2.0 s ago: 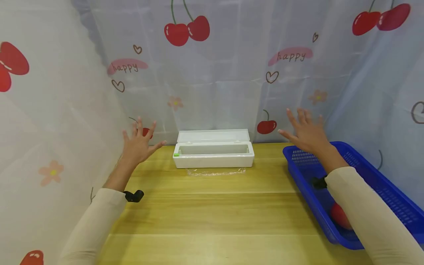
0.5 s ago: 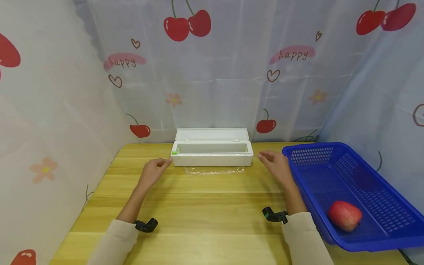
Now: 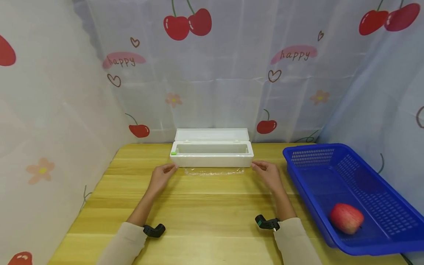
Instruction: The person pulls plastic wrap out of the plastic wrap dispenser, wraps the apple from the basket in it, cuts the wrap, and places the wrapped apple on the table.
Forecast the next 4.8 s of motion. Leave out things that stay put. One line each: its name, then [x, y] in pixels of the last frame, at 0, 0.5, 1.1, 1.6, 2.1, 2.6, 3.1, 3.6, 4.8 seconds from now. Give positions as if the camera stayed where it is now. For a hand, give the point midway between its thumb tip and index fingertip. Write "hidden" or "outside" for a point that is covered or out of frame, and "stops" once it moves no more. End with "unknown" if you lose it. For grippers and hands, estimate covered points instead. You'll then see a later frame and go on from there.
left hand: [179, 165] [183, 165] [189, 165] [189, 170] [188, 172] [187, 172] [186, 170] [186, 170] [184, 174]
right hand: [254, 163] [251, 166] [245, 166] [243, 169] [244, 171] [246, 170] [247, 168] [247, 168] [250, 172]

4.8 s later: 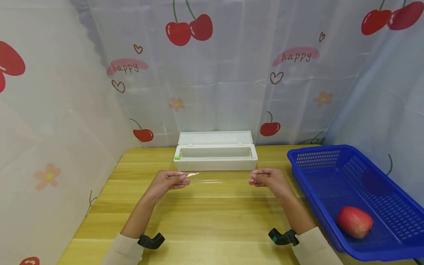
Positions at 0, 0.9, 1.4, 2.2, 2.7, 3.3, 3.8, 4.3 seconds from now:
clear plastic wrap sheet: [218, 170] [218, 171] [218, 172] [218, 172] [218, 173] [218, 176] [218, 177] [218, 182]
left hand: [187, 177] [186, 179] [184, 180] [182, 180] [181, 181] [180, 185] [178, 186] [180, 197]
right hand: [253, 175] [256, 177] [257, 177] [261, 177] [263, 179] [264, 182] [267, 183] [266, 192]

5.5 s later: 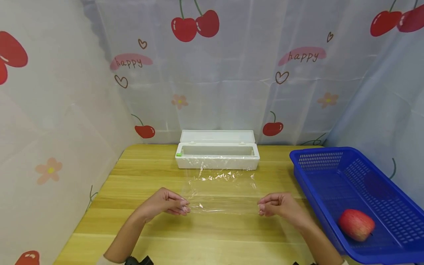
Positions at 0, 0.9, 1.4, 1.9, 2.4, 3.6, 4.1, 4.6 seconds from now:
left hand: [189, 205] [190, 212] [190, 215] [187, 216] [180, 206] [189, 207] stops
right hand: [262, 205] [257, 214] [256, 218] [259, 220] [262, 221] [307, 191] [334, 189] [348, 192]

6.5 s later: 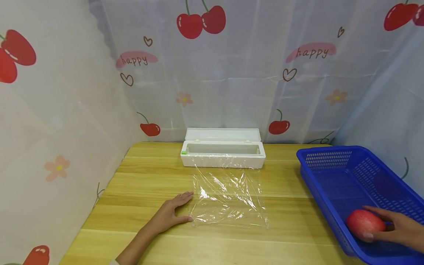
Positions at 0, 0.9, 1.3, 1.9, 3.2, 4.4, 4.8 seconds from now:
red apple: [366, 225] [359, 220] [359, 218] [363, 210] [358, 197] [310, 198] [292, 196]
right hand: [366, 219] [362, 215] [361, 215] [363, 205] [358, 190] [312, 189] [294, 189]

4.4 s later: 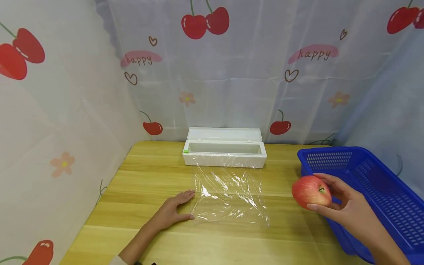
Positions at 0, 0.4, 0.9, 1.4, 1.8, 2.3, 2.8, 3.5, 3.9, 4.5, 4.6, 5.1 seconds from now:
red apple: [311, 193] [294, 191] [272, 189] [255, 185] [247, 180] [239, 176] [233, 175] [229, 178] [229, 180] stops
right hand: [313, 188] [295, 188] [273, 186] [255, 182] [247, 177] [240, 174] [233, 173] [229, 176] [229, 178] [228, 179] [228, 179] [238, 180]

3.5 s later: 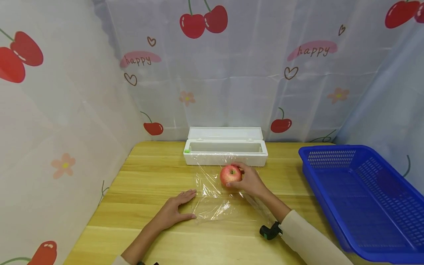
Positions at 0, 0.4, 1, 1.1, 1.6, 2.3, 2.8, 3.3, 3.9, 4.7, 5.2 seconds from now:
right hand: [230, 175] [230, 177] [229, 178] [229, 178] [239, 179] [256, 197] [263, 206] [264, 212] [264, 215] stops

